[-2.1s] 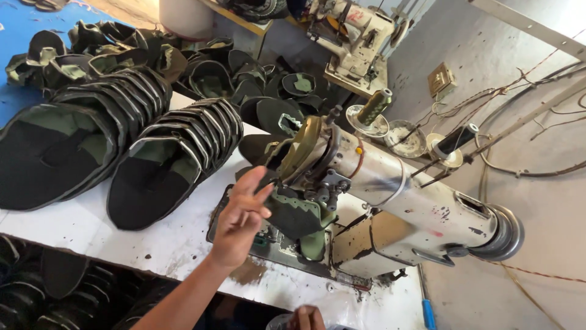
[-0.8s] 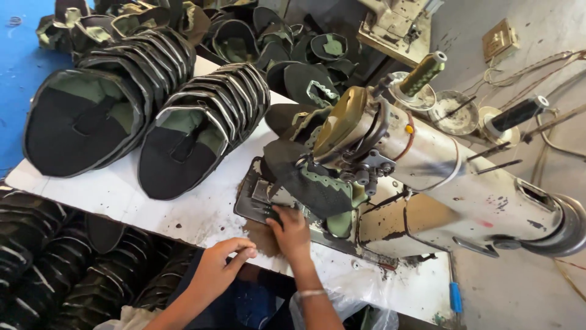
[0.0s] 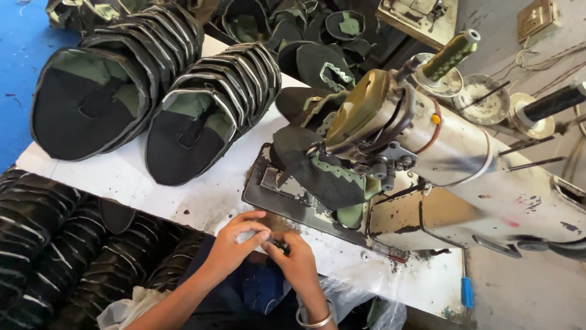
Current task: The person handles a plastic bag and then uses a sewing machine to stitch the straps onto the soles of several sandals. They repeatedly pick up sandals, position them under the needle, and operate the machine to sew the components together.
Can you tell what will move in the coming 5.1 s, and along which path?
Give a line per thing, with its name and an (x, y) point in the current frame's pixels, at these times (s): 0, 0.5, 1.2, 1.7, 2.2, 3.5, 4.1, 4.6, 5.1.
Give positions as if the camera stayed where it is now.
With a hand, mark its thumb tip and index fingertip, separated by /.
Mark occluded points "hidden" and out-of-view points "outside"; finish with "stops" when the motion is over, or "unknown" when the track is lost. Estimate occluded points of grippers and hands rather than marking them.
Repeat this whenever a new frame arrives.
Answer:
green thread snips: (279, 245) (314, 217) (319, 223) stops
left hand: (263, 235)/(266, 231) (268, 231)/(272, 233) (300, 158)/(300, 149) (305, 162)/(304, 144) (299, 161)/(301, 146) (308, 165)/(306, 159) (295, 169)/(293, 162) (303, 158)/(303, 146) (302, 156)/(303, 144)
right hand: (266, 246)/(272, 239) (301, 235)/(314, 221) (343, 177)/(343, 177) (328, 169)/(334, 164) (324, 167)/(327, 161) (322, 169)/(328, 163) (326, 181)/(330, 172) (326, 172)/(329, 168) (329, 170)/(333, 165)

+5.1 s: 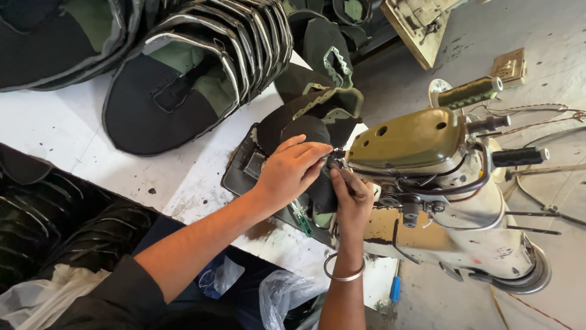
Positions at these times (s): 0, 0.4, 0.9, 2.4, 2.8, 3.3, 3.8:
left hand: (322, 161)/(328, 149) (322, 160)/(328, 148) (321, 161)/(328, 148) (321, 163)/(330, 156) (321, 162)/(329, 155) (321, 164)/(329, 157) (322, 168)/(326, 161)

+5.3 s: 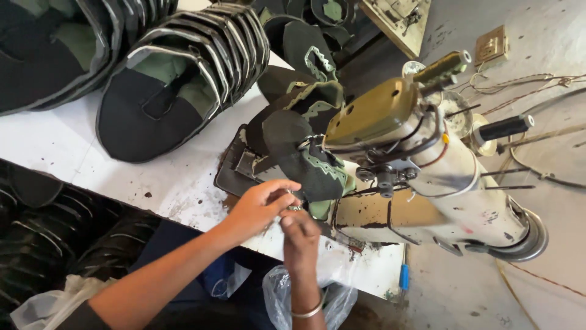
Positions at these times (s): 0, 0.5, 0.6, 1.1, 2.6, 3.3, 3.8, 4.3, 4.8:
green thread snips: hidden (292, 197) (298, 197) (266, 227) (287, 224) (287, 224) (287, 224) (287, 224) (283, 211)
left hand: (290, 200)/(297, 193) (253, 213)/(251, 209) (251, 211)/(250, 208) (254, 214)/(254, 210) (308, 154)/(314, 140) (305, 153)/(311, 137) (309, 156)/(316, 145) (293, 152)/(296, 149) (291, 165)/(275, 129)
right hand: (288, 222)/(285, 217) (293, 212)/(303, 202) (295, 211)/(301, 206) (255, 229)/(258, 214) (324, 164)/(327, 159) (322, 163)/(326, 158) (320, 162)/(321, 156) (327, 180)/(334, 178) (279, 213)/(284, 203)

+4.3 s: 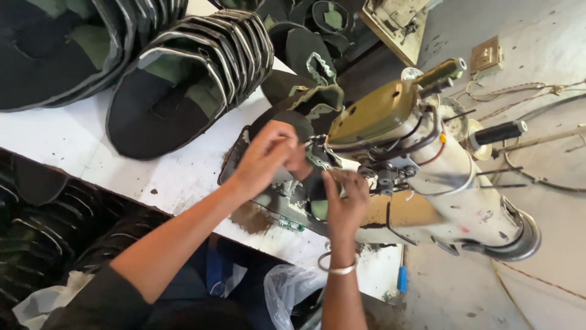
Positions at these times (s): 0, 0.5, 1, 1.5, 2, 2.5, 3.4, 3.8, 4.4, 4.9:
black and green shoe upper: (309, 160) (309, 160) (309, 169) (302, 168) (308, 167) (309, 159) (306, 154) (296, 160) (281, 121) (306, 120)
green thread snips: (287, 224) (281, 207) (296, 200) stops
metal sewing machine handwheel: (519, 238) (519, 238) (519, 238) (519, 238) (519, 238) (519, 238) (499, 231) (499, 244) (502, 235) (524, 236)
left hand: (291, 146)/(294, 143) (288, 160)/(273, 125) (296, 172)/(297, 154) (295, 169)/(290, 149) (292, 168)/(290, 150) (295, 159)/(293, 137) (290, 141)/(268, 111) (287, 145)/(291, 147) (280, 127)/(274, 125) (303, 162)/(300, 136)
right hand: (325, 176)/(331, 173) (277, 209)/(283, 200) (324, 196)/(313, 181) (309, 200)/(297, 188) (376, 242)/(393, 242) (415, 238)/(417, 238) (477, 253)/(485, 251) (478, 267)/(482, 254) (504, 262)/(494, 247) (292, 228)/(301, 213)

